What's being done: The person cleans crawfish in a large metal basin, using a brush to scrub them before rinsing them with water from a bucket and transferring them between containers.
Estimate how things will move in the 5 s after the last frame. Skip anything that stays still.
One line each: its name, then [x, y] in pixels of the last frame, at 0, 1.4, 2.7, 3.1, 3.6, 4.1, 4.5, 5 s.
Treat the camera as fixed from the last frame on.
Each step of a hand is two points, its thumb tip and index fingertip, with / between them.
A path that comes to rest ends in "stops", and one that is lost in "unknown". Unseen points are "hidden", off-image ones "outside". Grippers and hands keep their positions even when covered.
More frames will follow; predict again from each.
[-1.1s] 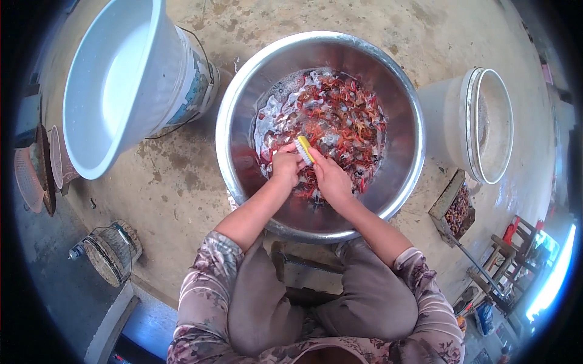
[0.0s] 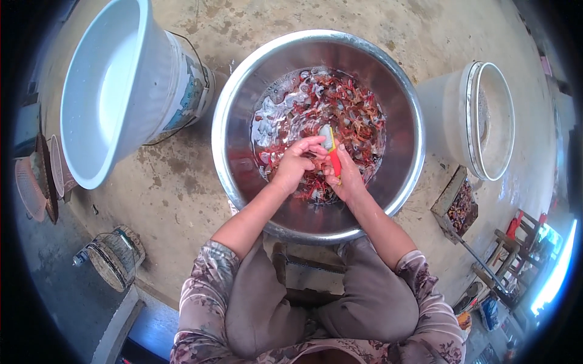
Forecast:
yellow scrub brush with red handle: [332, 151] [315, 151] [318, 147] [336, 169] [342, 164] [350, 166] stops
red crawfish: [319, 159] [306, 164] [301, 159] [292, 146] [257, 94] [195, 6] [147, 49] [112, 96]
left hand: [313, 167]/[322, 139] [302, 164]/[306, 157] [298, 173]/[302, 155] [283, 167]/[294, 142] [282, 143]/[290, 131] [83, 84]/[92, 52] [81, 281]/[36, 217] [233, 346]/[245, 346]
right hand: [339, 149]/[334, 141] [323, 170]/[320, 154] [327, 165]/[325, 149] [347, 186]/[346, 168] [369, 193]/[370, 176] [457, 252]/[468, 240] [449, 288]/[453, 290] [407, 313]/[393, 321]

